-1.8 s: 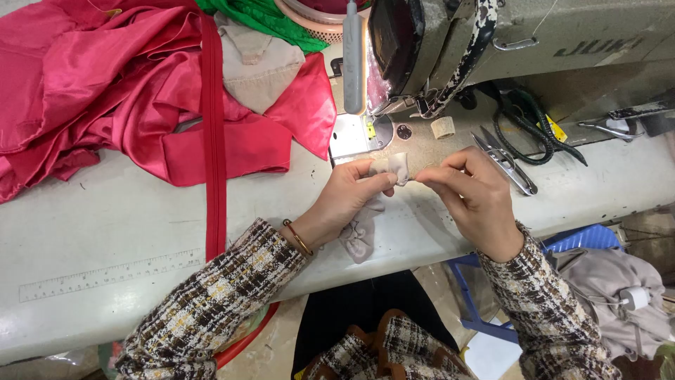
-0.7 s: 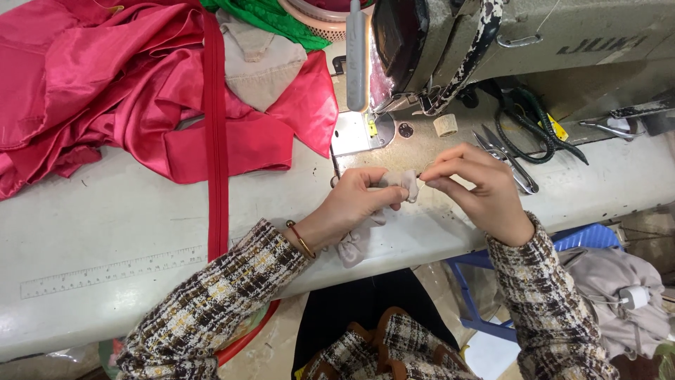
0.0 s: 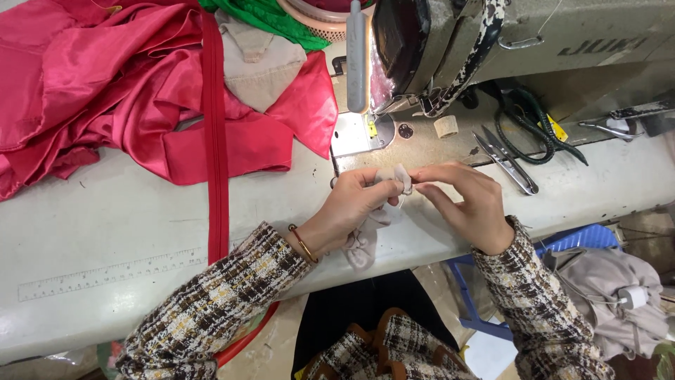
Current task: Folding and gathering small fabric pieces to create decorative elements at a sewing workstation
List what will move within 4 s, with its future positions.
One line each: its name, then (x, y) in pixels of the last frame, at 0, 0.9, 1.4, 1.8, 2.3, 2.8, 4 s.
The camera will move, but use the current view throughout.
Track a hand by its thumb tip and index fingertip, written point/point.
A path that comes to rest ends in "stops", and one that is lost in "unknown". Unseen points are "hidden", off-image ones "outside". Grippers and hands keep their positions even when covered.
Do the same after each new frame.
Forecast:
beige gathered fabric strip: (388, 190) (377, 185) (370, 180) (375, 178) (377, 176) (376, 178) (367, 171)
hand sewing needle with thread: (411, 185) (392, 230) (408, 227) (421, 225) (437, 222) (636, 297) hidden
left hand: (407, 190)/(400, 202) (391, 168)/(388, 181) (379, 158)/(382, 162) (384, 159)/(388, 160) (390, 160)/(388, 172) (385, 160)/(390, 159) (374, 151)/(377, 157)
right hand: (416, 185)/(413, 178) (418, 262)/(411, 262) (662, 214)/(649, 218) (488, 184)/(485, 173) (431, 228)/(436, 223) (637, 300)/(623, 298) (539, 203)/(541, 209)

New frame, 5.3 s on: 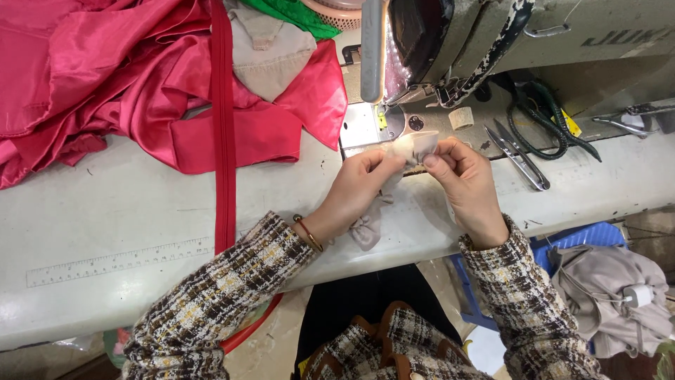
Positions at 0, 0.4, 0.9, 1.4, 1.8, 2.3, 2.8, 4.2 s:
beige gathered fabric strip: (409, 151) (408, 154) (404, 155) (402, 159) (399, 154) (399, 156) (396, 156) (403, 161)
left hand: (403, 157)/(393, 178) (406, 173)/(405, 168) (409, 167)/(402, 170) (409, 174)/(403, 176) (399, 165)/(388, 179) (400, 167)/(385, 183) (405, 165)/(385, 178) (405, 168)/(397, 174)
right hand: (417, 155)/(419, 156) (418, 154)/(421, 158) (415, 153)/(419, 158) (413, 155)/(415, 160) (406, 163)/(414, 167) (411, 160)/(424, 164) (409, 169)/(416, 163) (409, 173)/(420, 169)

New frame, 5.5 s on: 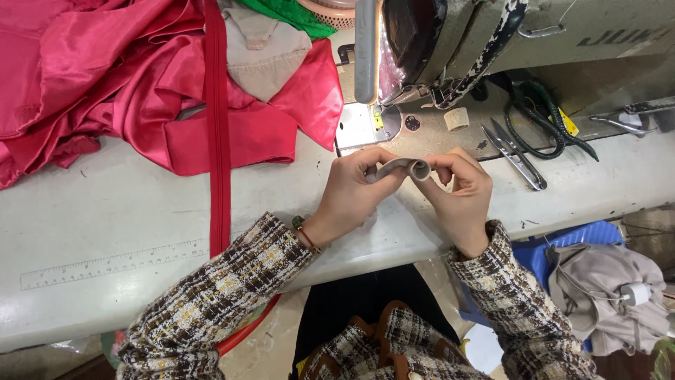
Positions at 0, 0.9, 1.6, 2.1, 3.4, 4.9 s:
beige gathered fabric strip: (403, 168) (403, 154) (397, 158) (396, 161) (397, 163) (370, 181)
left hand: (402, 170)/(406, 165) (397, 169)/(399, 161) (395, 171)/(378, 181) (403, 171)/(396, 171) (403, 174)/(398, 166) (385, 151)/(391, 152)
right hand: (409, 167)/(420, 165) (408, 168)/(412, 168) (404, 171)/(415, 169) (406, 168)/(416, 170) (409, 181)/(420, 167) (401, 167)/(403, 161)

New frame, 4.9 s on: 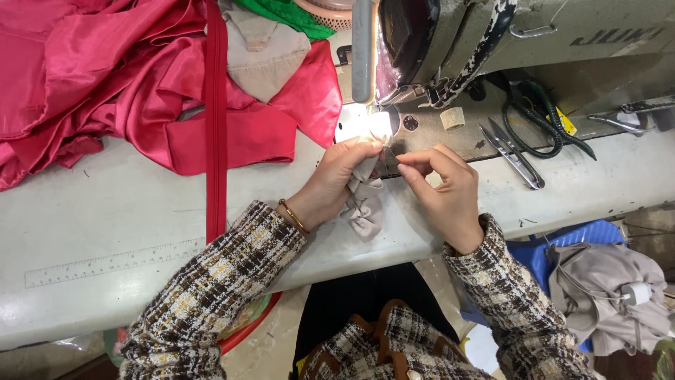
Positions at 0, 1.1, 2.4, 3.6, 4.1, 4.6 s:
beige gathered fabric strip: (368, 177) (372, 178) (376, 173) (375, 162) (342, 150) (364, 177)
hand sewing needle with thread: (394, 157) (397, 157) (404, 159) (543, 194) hidden hidden
left hand: (382, 148)/(388, 149) (389, 155)/(389, 162) (393, 161)/(392, 167) (385, 153)/(377, 164) (349, 136)/(343, 141) (377, 146)/(376, 160)
right hand: (398, 164)/(400, 157) (403, 159)/(403, 155) (402, 161)/(410, 158) (562, 180)/(561, 182) unknown

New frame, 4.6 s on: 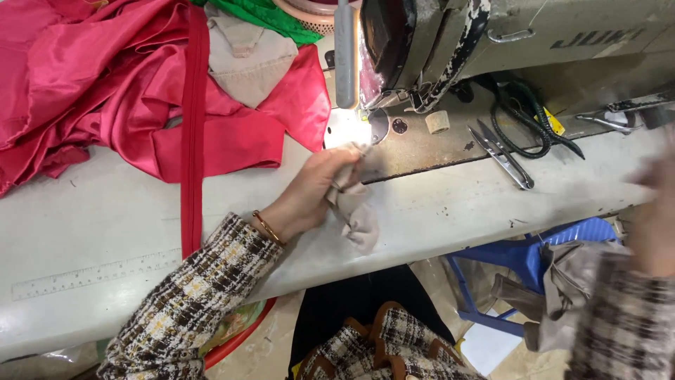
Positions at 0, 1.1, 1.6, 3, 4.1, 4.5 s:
beige gathered fabric strip: (351, 182) (358, 187) (362, 184) (364, 185) (372, 171) (365, 155)
hand sewing needle with thread: hidden (383, 167) (381, 163) (388, 173) (377, 178) (375, 215)
left hand: (364, 150)/(363, 164) (374, 164)/(373, 174) (374, 162)/(375, 168) (375, 168)/(374, 176) (380, 175)/(366, 186) (371, 163)/(360, 168)
right hand: (626, 159)/(623, 154) (398, 170)/(391, 168) (395, 170)/(388, 165) (397, 168)/(396, 166) (376, 182)/(379, 179) (411, 253)/(407, 247)

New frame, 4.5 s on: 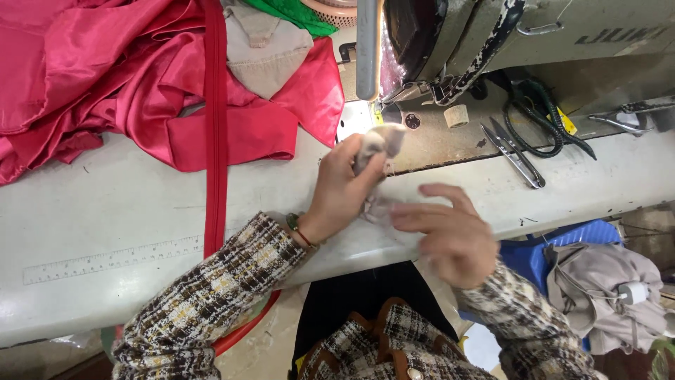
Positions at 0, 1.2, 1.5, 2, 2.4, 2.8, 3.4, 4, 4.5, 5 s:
beige gathered fabric strip: (380, 150) (339, 133) (398, 160) (401, 160) (409, 152) (415, 153) (402, 159) stops
left hand: (385, 158)/(373, 163) (349, 130)/(340, 135) (404, 167)/(389, 172) (405, 167)/(390, 174) (399, 175)/(397, 159) (403, 172)/(406, 161) (409, 165)/(405, 163) (407, 161)/(404, 160) (406, 159)/(406, 155) (408, 170)/(400, 170)

